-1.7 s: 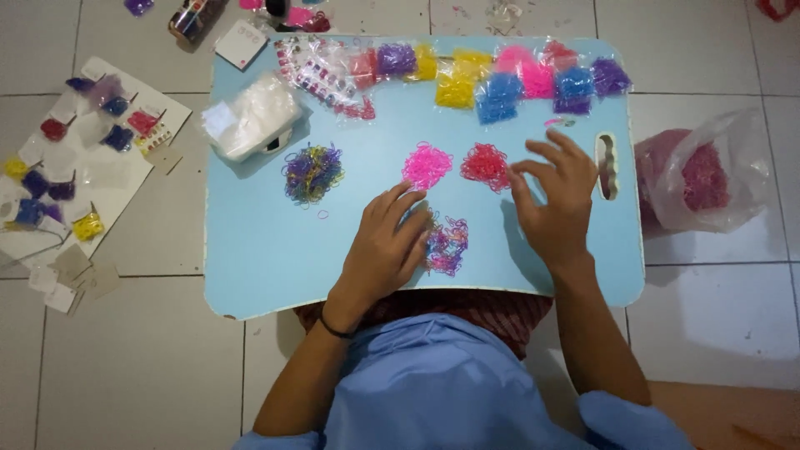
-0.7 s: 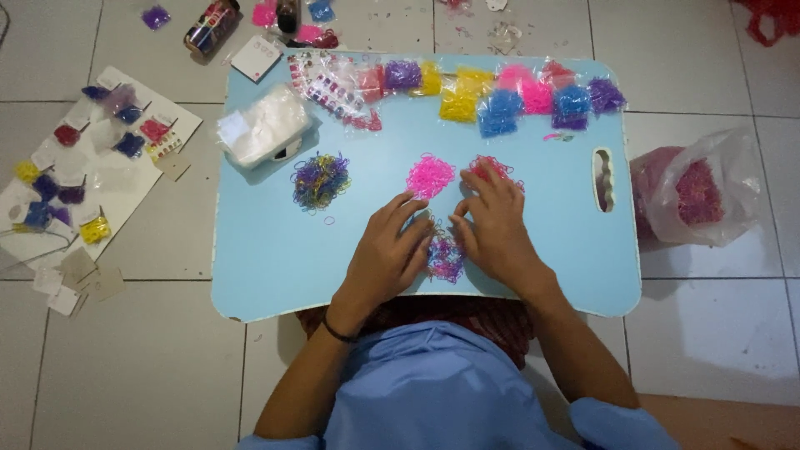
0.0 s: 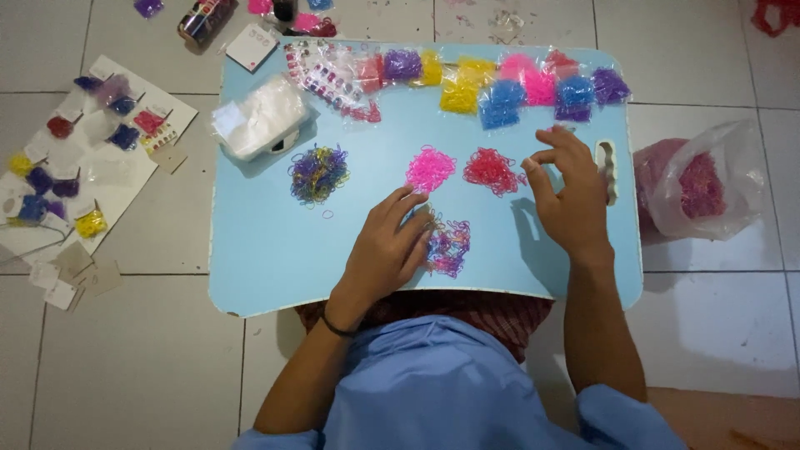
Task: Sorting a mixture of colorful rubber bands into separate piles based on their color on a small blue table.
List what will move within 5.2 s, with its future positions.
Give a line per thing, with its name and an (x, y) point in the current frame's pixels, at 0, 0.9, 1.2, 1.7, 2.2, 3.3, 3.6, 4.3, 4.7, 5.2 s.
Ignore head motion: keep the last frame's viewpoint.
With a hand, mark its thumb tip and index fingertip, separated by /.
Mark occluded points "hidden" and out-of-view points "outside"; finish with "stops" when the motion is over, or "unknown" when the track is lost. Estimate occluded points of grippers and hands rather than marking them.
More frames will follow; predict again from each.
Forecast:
right hand: (526, 161)/(527, 168) (451, 221)/(451, 217) (471, 197)/(476, 197) (452, 224)/(450, 219) (459, 220)/(458, 219) (515, 166)/(509, 158) (452, 218)/(447, 211) (483, 188)/(482, 185) (507, 176)/(513, 174) (468, 224)/(471, 222)

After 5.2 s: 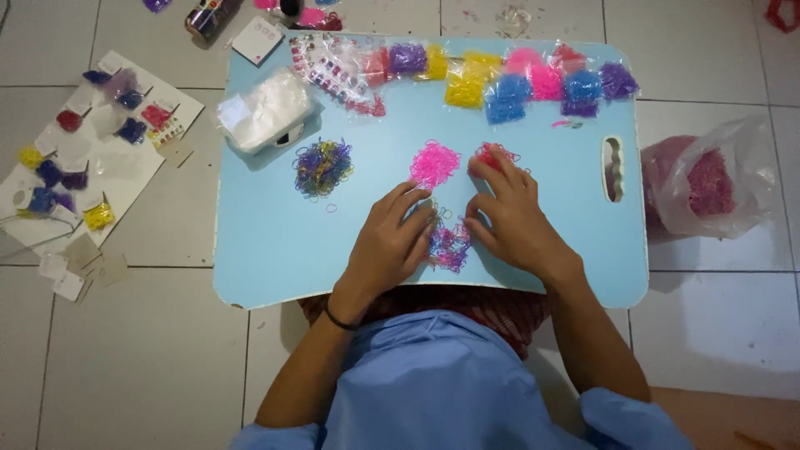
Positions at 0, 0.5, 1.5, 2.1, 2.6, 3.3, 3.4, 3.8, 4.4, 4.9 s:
left hand: (431, 227)/(437, 211) (431, 227)/(437, 211) (426, 239)/(432, 224) (432, 338)/(428, 329) (432, 283)/(429, 274) (434, 291)/(433, 277) (434, 291)/(435, 277) (428, 325)/(429, 322) (409, 211)/(414, 202) (438, 228)/(437, 213)
right hand: (469, 219)/(471, 217) (476, 215)/(469, 212) (472, 210)/(464, 205) (476, 198)/(467, 192) (477, 198)/(467, 193) (477, 195)/(467, 192) (479, 194)/(470, 191) (482, 194)/(472, 191) (483, 195)/(474, 190) (462, 221)/(469, 207)

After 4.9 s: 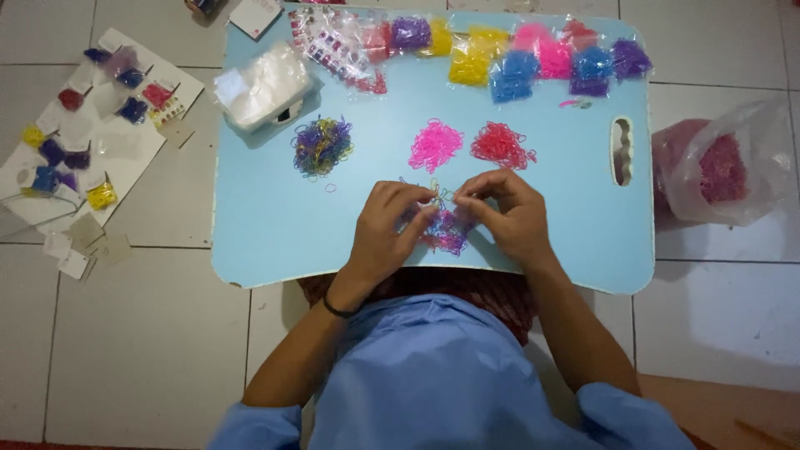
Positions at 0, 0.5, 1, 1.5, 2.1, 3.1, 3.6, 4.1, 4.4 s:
red rubber band: hidden (443, 199) (430, 206) (432, 204) (431, 204) (486, 164) hidden hidden hidden
red rubber band: hidden hidden hidden hidden hidden hidden hidden (429, 194) (469, 172)
left hand: (435, 210)/(434, 195) (420, 206)/(423, 199) (424, 209)/(427, 202) (422, 207)/(423, 205) (417, 202)/(418, 201) (415, 194)/(414, 194) (421, 200)/(419, 195) (423, 199)/(422, 196) (428, 202)/(432, 188)
right hand: (460, 204)/(468, 190) (450, 204)/(449, 198) (437, 209)/(437, 206) (445, 207)/(440, 207) (449, 209)/(448, 206) (481, 164)/(485, 160) (440, 187)/(437, 187) (436, 193)/(432, 192) (470, 172)/(467, 169)

